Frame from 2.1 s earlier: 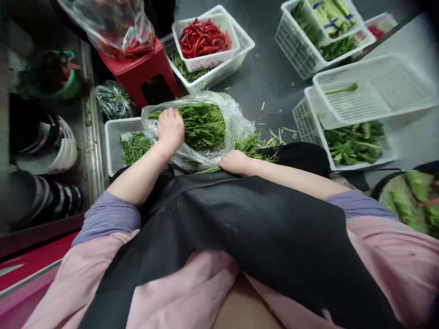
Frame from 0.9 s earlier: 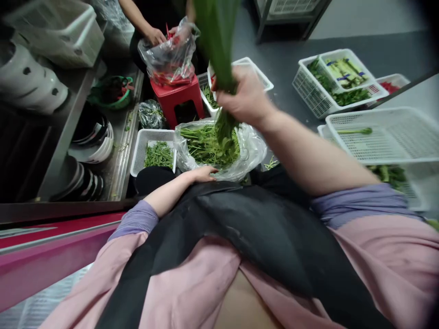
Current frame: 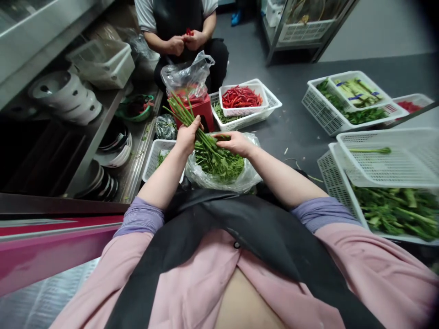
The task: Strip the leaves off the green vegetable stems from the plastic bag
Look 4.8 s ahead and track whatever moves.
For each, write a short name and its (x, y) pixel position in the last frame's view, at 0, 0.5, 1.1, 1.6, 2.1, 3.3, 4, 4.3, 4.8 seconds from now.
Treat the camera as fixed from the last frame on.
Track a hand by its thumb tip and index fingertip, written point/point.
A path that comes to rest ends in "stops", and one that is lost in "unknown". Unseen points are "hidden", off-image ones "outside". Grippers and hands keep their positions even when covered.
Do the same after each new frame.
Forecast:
bunch of leafy green stems: (196, 133) (202, 136) (196, 131) (193, 133) (191, 133) (187, 137) (204, 148) (200, 142) (196, 135)
left hand: (202, 114)/(200, 124) (206, 114)/(203, 125) (203, 112)/(201, 115) (197, 108)/(195, 115) (201, 109)/(189, 115) (197, 111)/(187, 117) (221, 124)/(210, 130) (209, 113)/(206, 121) (210, 112)/(202, 120)
right hand: (215, 145)/(212, 140) (215, 142)/(214, 141) (225, 130)/(223, 130) (230, 122)/(229, 129) (225, 151)/(224, 155) (213, 145)/(213, 144) (213, 129)/(215, 133) (214, 134)/(216, 140) (238, 128)/(242, 132)

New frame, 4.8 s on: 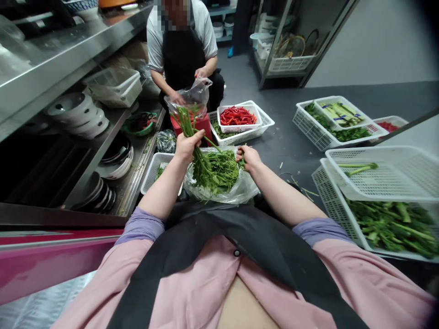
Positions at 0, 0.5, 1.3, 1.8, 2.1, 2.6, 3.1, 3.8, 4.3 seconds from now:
bunch of leafy green stems: (195, 150) (209, 160) (195, 160) (198, 155) (197, 158) (184, 171) (200, 172) (207, 161) (197, 156)
clear plastic bag of greens: (221, 174) (221, 174) (221, 174) (221, 174) (221, 174) (225, 177) (232, 181) (236, 173) (231, 171)
left hand: (208, 131)/(201, 137) (223, 142)/(214, 148) (208, 143)/(203, 148) (201, 130)/(198, 142) (209, 142)/(203, 143) (196, 155)/(190, 154) (204, 161)/(202, 159) (211, 145)/(210, 146) (203, 143)/(200, 145)
right hand: (235, 144)/(238, 148) (214, 148)/(221, 153) (216, 171)/(218, 171) (209, 165)/(210, 164) (216, 163)/(217, 163) (240, 206)/(240, 206) (235, 208)/(245, 215) (274, 169)/(275, 171) (262, 172)/(266, 168)

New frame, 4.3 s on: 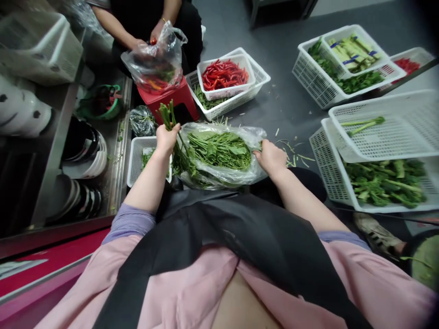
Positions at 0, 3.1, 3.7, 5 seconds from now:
bunch of leafy green stems: (176, 142) (170, 151) (161, 150) (127, 158)
clear plastic bag of greens: (218, 155) (222, 145) (215, 164) (218, 161)
left hand: (180, 125)/(178, 127) (181, 135)/(180, 148) (153, 118)/(158, 129) (112, 126)/(125, 136)
right hand: (255, 151)/(259, 145) (232, 165)/(229, 168) (250, 139)/(245, 137) (232, 134)/(228, 136)

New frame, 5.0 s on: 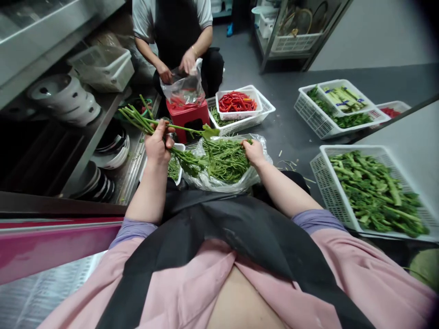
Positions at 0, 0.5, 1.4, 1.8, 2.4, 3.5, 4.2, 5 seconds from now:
bunch of leafy green stems: (165, 141) (145, 143) (162, 137) (161, 138) (153, 138) (149, 132) (180, 146) (203, 157)
left hand: (163, 115)/(168, 124) (129, 112)/(141, 119) (151, 104)/(162, 111) (148, 109)/(158, 119) (135, 106)/(146, 113) (143, 99)/(150, 112) (182, 116)/(181, 126) (213, 133)/(208, 138)
right hand: (242, 142)/(239, 144) (246, 159)/(244, 160) (213, 151)/(214, 153) (234, 146)/(231, 150) (230, 146)/(229, 144) (229, 168)/(231, 169) (219, 148)/(220, 151) (223, 148)/(223, 152)

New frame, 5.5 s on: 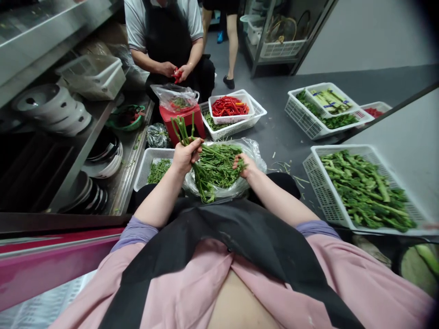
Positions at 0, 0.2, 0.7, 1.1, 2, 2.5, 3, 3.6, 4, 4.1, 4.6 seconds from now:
bunch of leafy green stems: (195, 162) (202, 164) (206, 169) (206, 171) (199, 163) (201, 154) (208, 155) (201, 159) (191, 149) (189, 150) (157, 138)
left hand: (204, 140)/(204, 144) (215, 149)/(214, 152) (221, 155)/(220, 155) (217, 161)/(217, 157) (206, 151)/(211, 157) (196, 128)/(202, 135) (213, 133)/(209, 145) (208, 140)/(207, 143) (205, 136)/(199, 140) (201, 133)/(195, 138) (152, 104)/(156, 117)

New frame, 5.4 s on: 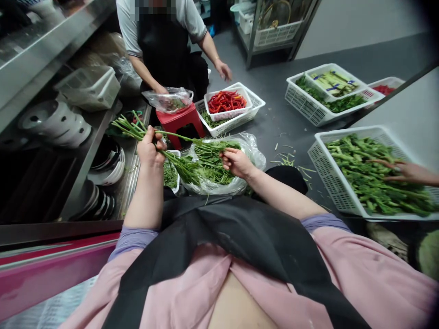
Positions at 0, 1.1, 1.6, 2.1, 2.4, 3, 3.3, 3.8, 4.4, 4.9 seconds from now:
bunch of leafy green stems: (158, 149) (176, 150) (182, 153) (200, 150) (211, 148) (195, 147) (191, 149) (196, 147) (205, 156) (202, 157)
left hand: (154, 119)/(156, 134) (178, 121)/(173, 134) (186, 126)/(180, 137) unknown
right hand: (221, 152)/(222, 154) (211, 157)/(213, 153) (225, 150)/(227, 154) (216, 151)/(219, 153) (225, 153)/(229, 157) (227, 154)/(224, 157) (226, 157)/(224, 160) (230, 152)/(234, 153) (220, 153)/(223, 157) (223, 157)/(228, 158)

